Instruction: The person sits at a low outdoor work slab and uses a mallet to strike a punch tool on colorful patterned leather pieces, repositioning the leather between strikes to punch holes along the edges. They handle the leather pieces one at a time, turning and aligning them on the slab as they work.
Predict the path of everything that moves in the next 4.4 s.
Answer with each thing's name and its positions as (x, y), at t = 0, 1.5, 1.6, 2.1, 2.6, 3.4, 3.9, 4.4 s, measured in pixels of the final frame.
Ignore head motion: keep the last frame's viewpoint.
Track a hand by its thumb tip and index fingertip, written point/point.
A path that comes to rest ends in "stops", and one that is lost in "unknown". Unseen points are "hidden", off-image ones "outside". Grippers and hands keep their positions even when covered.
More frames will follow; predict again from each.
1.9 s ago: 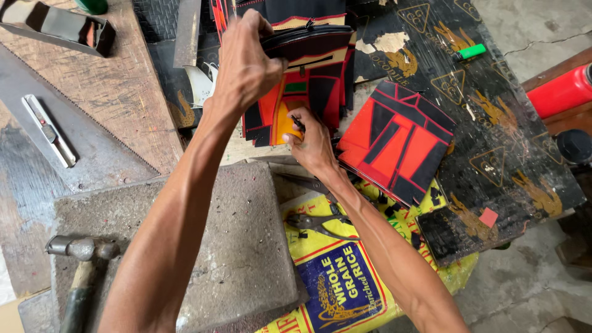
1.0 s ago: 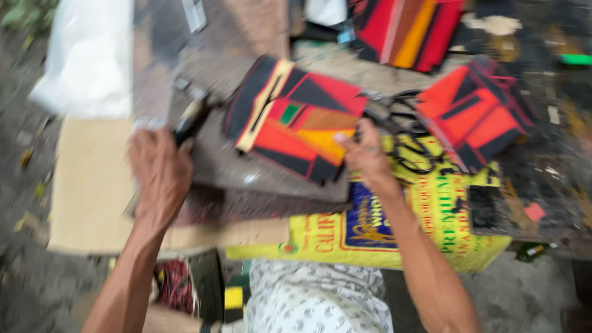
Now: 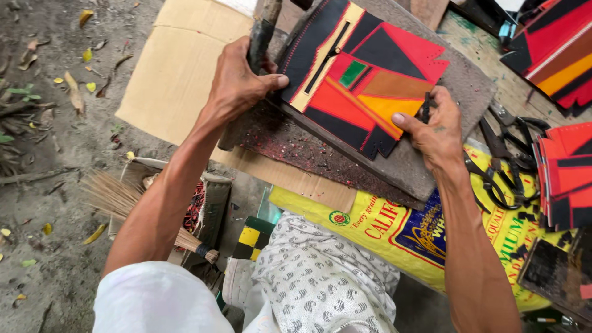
ball-peen hammer: (259, 44) (291, 52) (292, 50) (291, 52) (278, 29) (265, 39) (268, 14) (281, 58)
black metal hole punch: (426, 108) (336, 73) (337, 71) (327, 74) (317, 75) (309, 78) (301, 74) (299, 73)
left hand: (285, 80)/(265, 65) (294, 96)/(272, 77) (295, 96)/(270, 76) (295, 98)/(272, 77) (277, 56)/(259, 53) (263, 63)/(239, 67) (263, 41)/(250, 28) (276, 73)/(245, 73)
right hand: (396, 117)/(415, 93) (322, 71)/(329, 68) (323, 72)/(330, 69) (321, 69)/(323, 71) (305, 75)/(309, 80) (295, 81)/(303, 86) (291, 78)/(296, 80) (290, 76)/(294, 78)

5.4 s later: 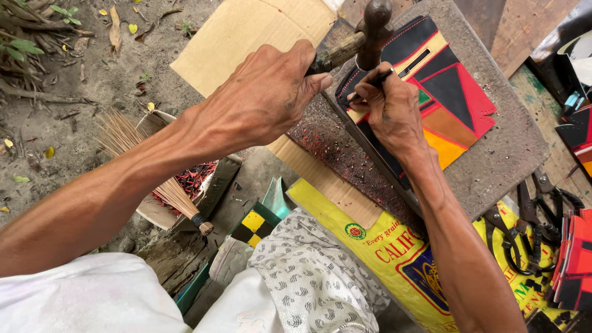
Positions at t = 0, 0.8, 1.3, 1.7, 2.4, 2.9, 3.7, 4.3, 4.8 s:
ball-peen hammer: (331, 57) (344, 63) (350, 62) (363, 38) (372, 23) (314, 90) (316, 88) (341, 62) (390, 39)
black metal hole punch: (373, 82) (367, 89) (366, 85) (363, 84) (355, 86) (359, 88) (379, 99) (371, 97) (370, 93)
left hand: (328, 80)/(300, 73) (339, 88)/(309, 79) (347, 81)/(317, 73) (354, 65)/(326, 52) (350, 69)/(324, 64) (306, 108)/(281, 106) (305, 107)/(280, 102) (331, 84)/(307, 81) (371, 73)/(344, 45)
right hand: (363, 83)/(366, 88) (353, 89)/(358, 92) (356, 83)/(359, 88) (352, 84)/(356, 88) (342, 88)/(350, 89) (352, 87)/(356, 91) (371, 97)/(368, 101) (361, 97)/(363, 101) (358, 93)/(364, 98)

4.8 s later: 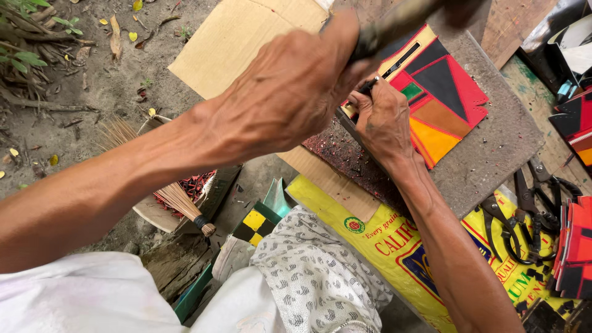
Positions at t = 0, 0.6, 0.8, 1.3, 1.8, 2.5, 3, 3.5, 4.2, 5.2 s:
ball-peen hammer: (379, 32) (348, 61) (322, 74) (320, 92) (320, 91) (362, 66) (377, 61) (376, 56) outside (317, 99)
black metal hole punch: (365, 89) (363, 89) (362, 92) (383, 97) (379, 97) (378, 96) (371, 99) (370, 94) (363, 95) (386, 108)
left hand: (363, 66)/(336, 40) (343, 81)/(314, 75) (317, 91)/(291, 92) (299, 110)/(282, 109) (304, 117)/(284, 106) (356, 89)/(323, 78) (363, 93)/(332, 80) (366, 79)/(336, 67) (406, 28)/(379, 46) (294, 119)/(280, 110)
right hand: (353, 89)/(360, 94) (349, 91)/(355, 93) (353, 93)/(360, 93) (375, 96)/(373, 101) (369, 98)/(367, 103) (365, 93)/(367, 99) (360, 97)/(362, 99) (358, 96)/(362, 101) (353, 99)/(358, 100) (375, 106)/(375, 109)

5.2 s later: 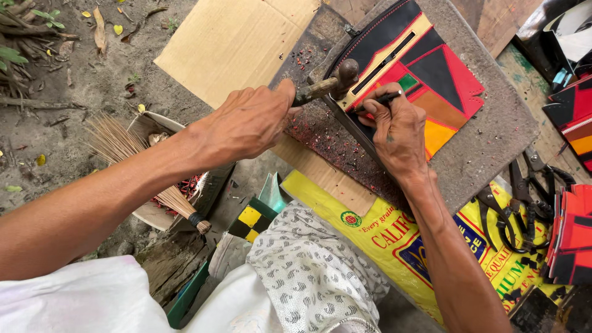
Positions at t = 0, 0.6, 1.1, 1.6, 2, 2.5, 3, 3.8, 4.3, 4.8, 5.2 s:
ball-peen hammer: (311, 92) (312, 90) (357, 69) (359, 65) (370, 55) outside (318, 78) (314, 89) (313, 89) (361, 88) (361, 82)
black metal hole punch: (380, 100) (376, 99) (371, 93) (369, 91) (367, 92) (359, 92) (360, 94) (386, 104) (377, 101) (371, 100) (369, 99)
left hand: (287, 113)/(273, 104) (284, 117)/(271, 104) (350, 91)/(320, 80) (358, 84)/(323, 74) (357, 79)/(328, 70) outside/(370, 8) (307, 100)/(281, 95) (291, 111)/(277, 105) (299, 109)/(276, 106) (360, 102)/(332, 82) (359, 95)/(333, 80)
right hand: (370, 98)/(369, 101) (365, 98)/(366, 102) (359, 92)/(363, 95) (358, 92)/(361, 95) (358, 93)/(361, 96) (349, 96)/(355, 97) (356, 97)/(358, 93) (377, 102)/(373, 106) (368, 101)/(370, 106) (361, 97)/(366, 100) (358, 98)/(365, 97)

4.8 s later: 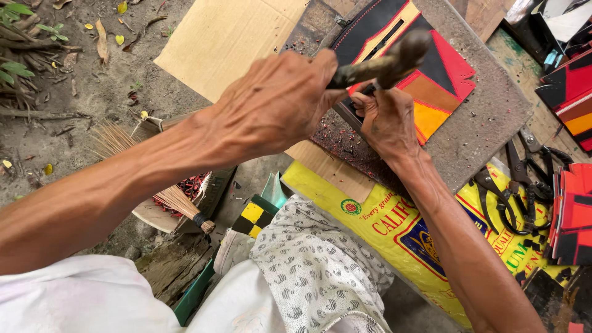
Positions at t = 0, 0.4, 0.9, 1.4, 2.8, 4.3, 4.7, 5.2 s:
ball-peen hammer: (353, 74) (353, 69) (340, 65) (327, 69) (316, 92) (365, 14) (308, 80) (318, 100)
black metal hole punch: (366, 91) (364, 90) (358, 89) (358, 89) (381, 96) (365, 95) (360, 79) (421, 99)
left hand: (353, 87)/(324, 70) (352, 81)/(326, 68) (332, 91)/(307, 76) (322, 90)/(298, 84) (296, 122)/(280, 108) (366, 62)/(351, 56) (303, 96)/(281, 96) (303, 113)/(293, 112)
right hand: (356, 89)/(362, 91) (354, 89)/(360, 89) (347, 95)/(353, 89) (349, 97)/(353, 85) (372, 99)/(372, 101) (358, 99)/(365, 97) (360, 86)/(355, 86) (420, 93)/(419, 98)

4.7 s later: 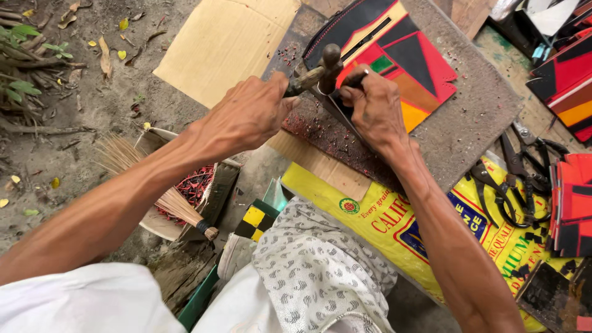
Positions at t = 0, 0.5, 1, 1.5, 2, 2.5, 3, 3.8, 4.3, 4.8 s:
ball-peen hammer: (302, 83) (313, 103) (322, 54) (344, 72) (300, 36) (306, 35) (295, 17) (349, 46) (331, 60) (314, 73)
black metal hole punch: (353, 80) (414, 97) (465, 101) (415, 109) (385, 93) (381, 94) (368, 91) (355, 84) (350, 79) (347, 82)
left hand: (298, 100)/(276, 100) (299, 116)/(289, 116) (331, 96)/(316, 69) (326, 98)/(325, 75) (316, 60)/(299, 52) (330, 79)/(297, 55) (310, 35)/(293, 18) (343, 78)/(313, 68) (336, 71)/(309, 64) (344, 11)/outside
right hand: (354, 88)/(349, 87) (413, 92)/(412, 96) (466, 92)/(464, 97) (407, 103)/(406, 108) (377, 88)/(377, 91) (366, 92)/(369, 93) (357, 89)/(359, 94) (341, 83)/(349, 85) (339, 82)/(350, 84) (332, 84)/(345, 87)

